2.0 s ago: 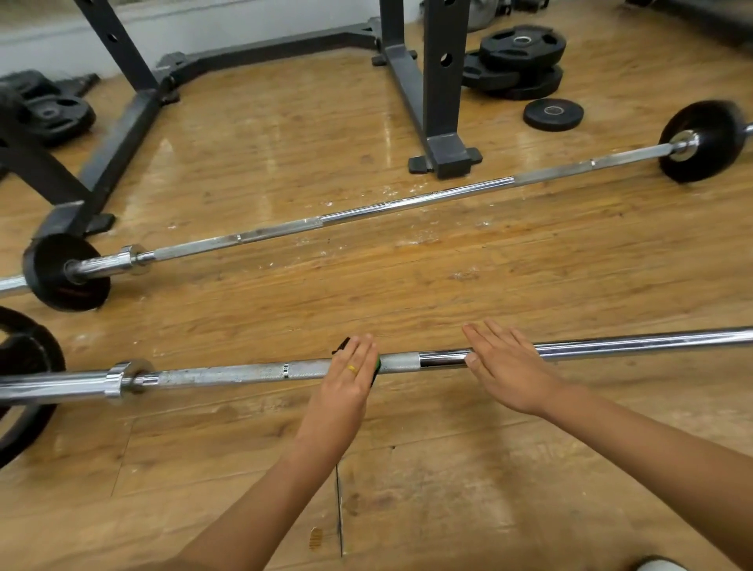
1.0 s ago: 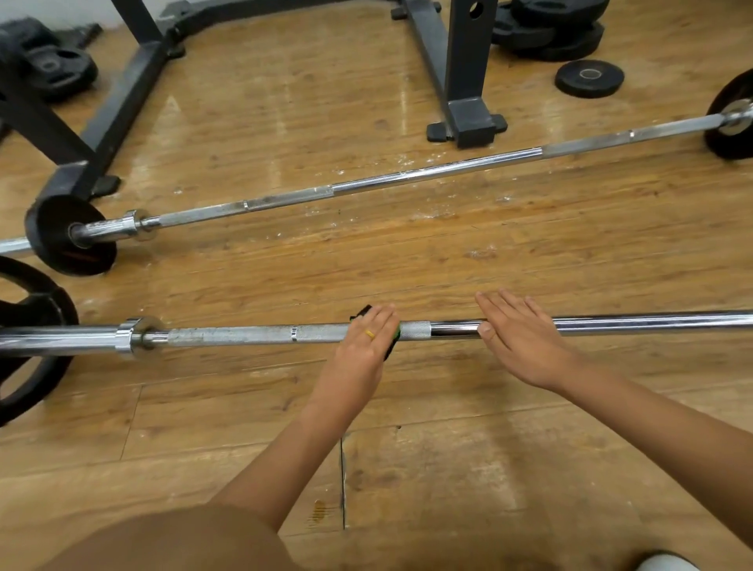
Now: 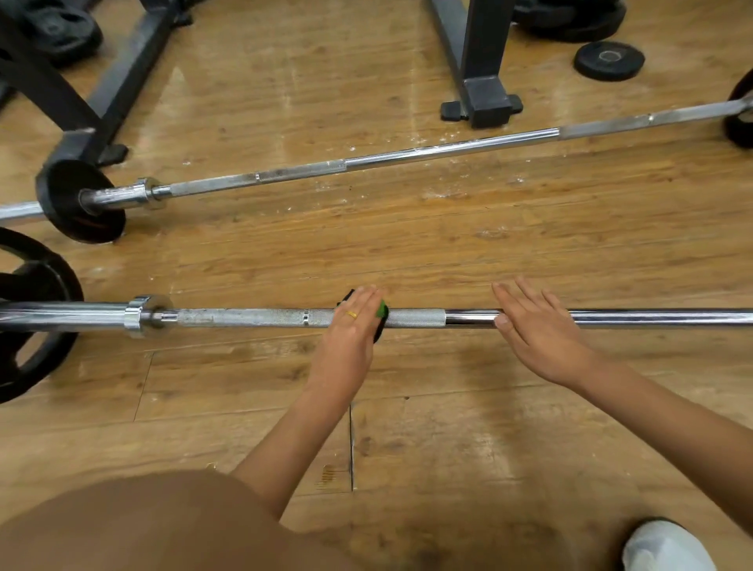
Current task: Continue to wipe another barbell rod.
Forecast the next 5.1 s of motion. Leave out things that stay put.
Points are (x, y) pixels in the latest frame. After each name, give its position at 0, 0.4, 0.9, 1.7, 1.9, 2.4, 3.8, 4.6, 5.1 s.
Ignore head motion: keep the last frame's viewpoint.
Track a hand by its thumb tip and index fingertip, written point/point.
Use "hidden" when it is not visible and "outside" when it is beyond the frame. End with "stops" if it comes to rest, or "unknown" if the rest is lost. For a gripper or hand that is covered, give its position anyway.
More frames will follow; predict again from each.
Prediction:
green and black scrubbing brush: (372, 313) (364, 333) (356, 360) (336, 379) (338, 384) (337, 388) (333, 396) (331, 381) (330, 379)
barbell with large black slotted plate: (426, 318) (422, 340) (420, 368) (417, 386) (414, 390) (411, 388) (383, 396) (365, 386) (363, 385)
left hand: (368, 323)/(377, 291) (357, 337)/(362, 307) (346, 372)/(355, 338) (335, 391)/(342, 358) (337, 399)/(347, 367) (335, 388)/(345, 352) (326, 395)/(344, 369) (322, 402)/(341, 368) (320, 406)/(340, 366)
right hand: (503, 316)/(497, 282) (504, 342)/(502, 304) (472, 380)/(459, 339) (483, 404)/(464, 362) (483, 409)/(466, 366) (479, 419)/(464, 363) (453, 433)/(413, 372) (387, 364)/(410, 340) (385, 367)/(418, 341)

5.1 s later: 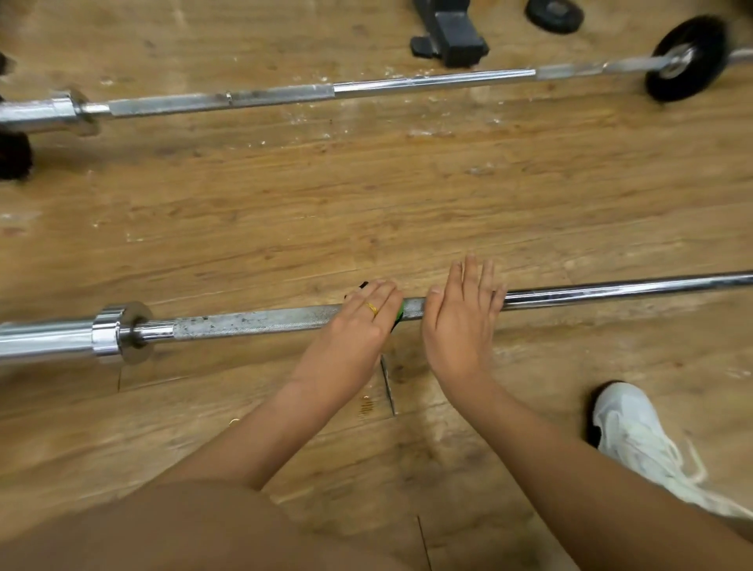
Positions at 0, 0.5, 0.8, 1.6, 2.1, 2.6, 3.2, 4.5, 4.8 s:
green and black scrubbing brush: (381, 305) (366, 300) (380, 301) (376, 323) (374, 332) (374, 324) (376, 302) (352, 259) (353, 254)
barbell with large black slotted plate: (413, 308) (419, 311) (426, 312) (415, 326) (417, 336) (422, 333) (412, 305) (402, 264) (396, 261)
left hand: (369, 335)/(395, 289) (366, 347)/(395, 296) (379, 348)/(407, 300) (360, 347)/(369, 303) (356, 354)/(370, 309) (377, 366)/(403, 320) (365, 323)/(379, 283) (349, 298)/(372, 252) (349, 262)/(351, 230)
right hand: (443, 285)/(463, 261) (444, 308)/(454, 278) (445, 308)/(454, 280) (445, 329)/(454, 291) (447, 344)/(456, 304) (445, 337)/(454, 299) (441, 304)/(448, 273) (430, 255)/(438, 227) (431, 252)/(433, 229)

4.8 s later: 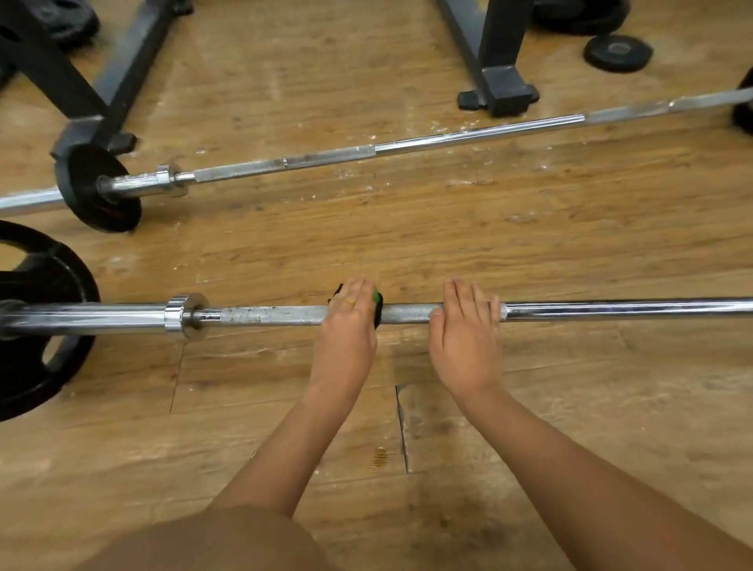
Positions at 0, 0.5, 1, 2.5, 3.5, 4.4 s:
green and black scrubbing brush: (367, 305) (370, 297) (359, 276) (334, 327) (352, 369) (349, 405)
barbell with large black slotted plate: (409, 313) (411, 301) (410, 285) (374, 328) (387, 382) (388, 412)
left hand: (363, 312)/(367, 283) (363, 321)/(377, 280) (351, 303)/(377, 270) (335, 345)/(348, 309) (351, 401)/(371, 361) (348, 438)/(371, 398)
right hand: (442, 307)/(451, 282) (440, 294)/(450, 267) (438, 277)/(448, 256) (393, 315)/(401, 295) (396, 376)/(406, 342) (395, 413)/(407, 373)

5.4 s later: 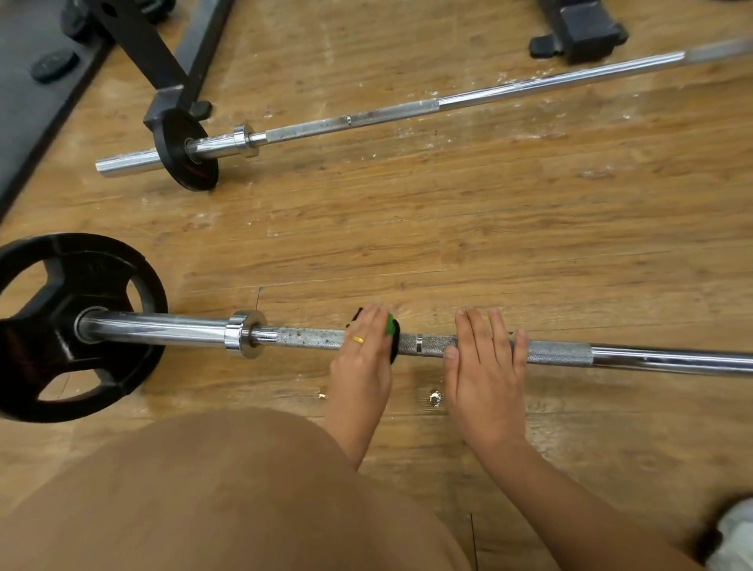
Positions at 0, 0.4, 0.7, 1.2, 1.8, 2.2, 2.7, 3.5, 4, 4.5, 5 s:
green and black scrubbing brush: (384, 332) (387, 317) (376, 299) (388, 285) (400, 271) (378, 255) (352, 243) (354, 269) (333, 280) (353, 313) (349, 322)
barbell with large black slotted plate: (428, 345) (429, 329) (424, 312) (427, 290) (435, 275) (426, 263) (427, 254) (424, 277) (423, 297) (421, 318) (419, 333)
left hand: (381, 339)/(382, 306) (385, 327)/(388, 297) (372, 305)/(371, 274) (387, 301)/(394, 268) (392, 289)/(406, 252) (372, 273)/(378, 234) (353, 252)/(352, 224) (356, 280)/(362, 249) (330, 287)/(333, 264) (353, 337)/(363, 296) (340, 336)/(350, 300)
right hand: (457, 345)/(467, 312) (457, 325)/(467, 296) (458, 306)/(467, 281) (459, 280)/(466, 260) (458, 262)/(464, 247) (459, 249)/(464, 236) (457, 238)/(464, 230) (457, 263)/(466, 242) (457, 288)/(466, 265) (456, 315)/(470, 283) (455, 333)/(467, 301)

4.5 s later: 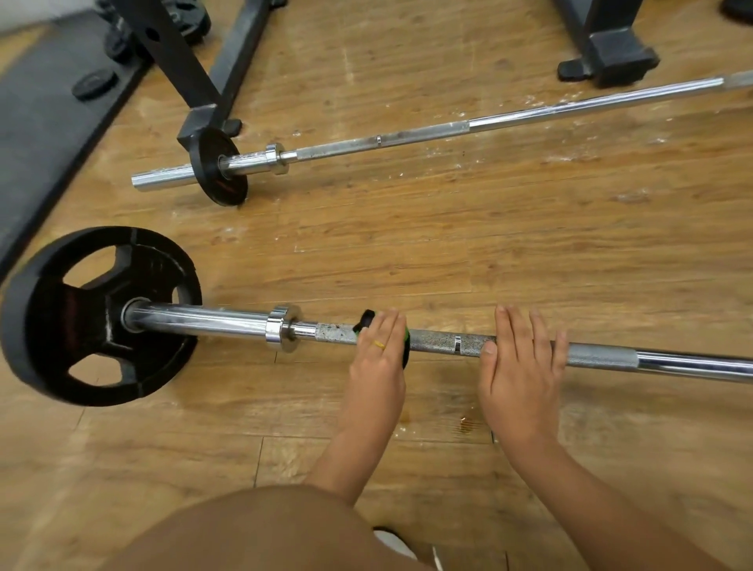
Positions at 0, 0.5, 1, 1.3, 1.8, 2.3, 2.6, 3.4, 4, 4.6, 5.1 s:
green and black scrubbing brush: (386, 336) (382, 345) (386, 351) (385, 356) (390, 370) (386, 382) (378, 368) (373, 360) (363, 322) (362, 314) (361, 312)
barbell with large black slotted plate: (456, 344) (455, 359) (455, 363) (456, 369) (454, 391) (453, 405) (454, 404) (456, 374) (457, 333) (459, 323) (457, 322)
left hand: (384, 360)/(396, 319) (372, 359)/(383, 322) (382, 359)/(387, 325) (379, 374)/(389, 336) (377, 374)/(382, 342) (374, 390)/(382, 355) (371, 360)/(374, 336) (366, 380)/(380, 339) (353, 340)/(365, 305) (356, 328)/(370, 297) (353, 321)/(369, 300)
right hand: (495, 342)/(509, 309) (495, 361)/(506, 328) (497, 369)/(502, 335) (498, 373)/(506, 338) (495, 398)/(504, 360) (494, 415)/(505, 376) (494, 414)/(505, 375) (495, 378)/(503, 347) (495, 331)/(499, 313) (496, 316)/(499, 300) (484, 313)/(491, 297)

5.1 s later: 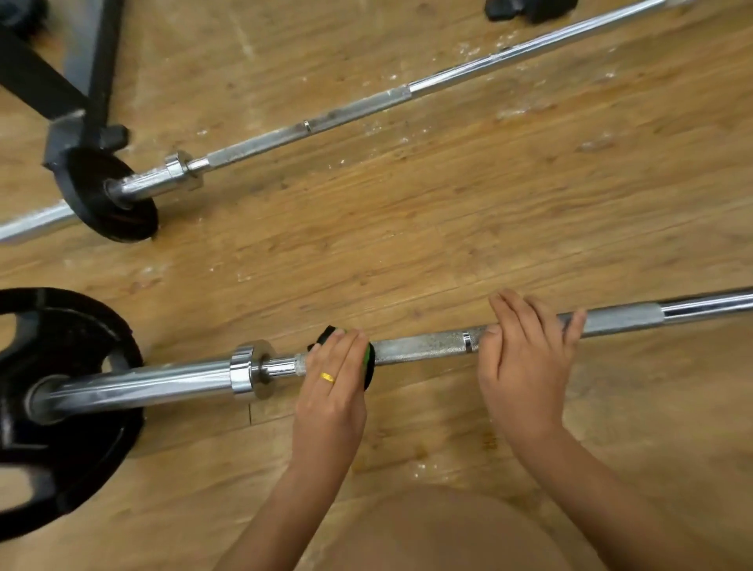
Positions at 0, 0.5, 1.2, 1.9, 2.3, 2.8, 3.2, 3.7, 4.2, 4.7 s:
green and black scrubbing brush: (349, 356) (351, 355) (337, 360) (307, 362) (303, 343) (315, 310) (304, 298) (317, 286) (317, 303) (350, 333)
barbell with large black slotted plate: (466, 341) (430, 344) (407, 348) (405, 349) (402, 338) (398, 306) (392, 285) (391, 275) (393, 291) (400, 325)
left hand: (342, 368)/(356, 339) (346, 367)/(358, 332) (334, 384)/(346, 338) (307, 386)/(314, 342) (305, 353)/(306, 320) (321, 325)/(317, 290) (300, 318)/(307, 277) (320, 307)/(324, 264) (320, 321)/(323, 281) (351, 353)/(358, 313)
right hand: (499, 327)/(497, 301) (451, 342)/(452, 313) (421, 351)/(432, 315) (425, 350)/(432, 314) (421, 335)/(429, 299) (416, 298)/(421, 270) (410, 272)/(415, 248) (410, 262)/(414, 240) (413, 282)/(420, 249) (420, 322)/(426, 285)

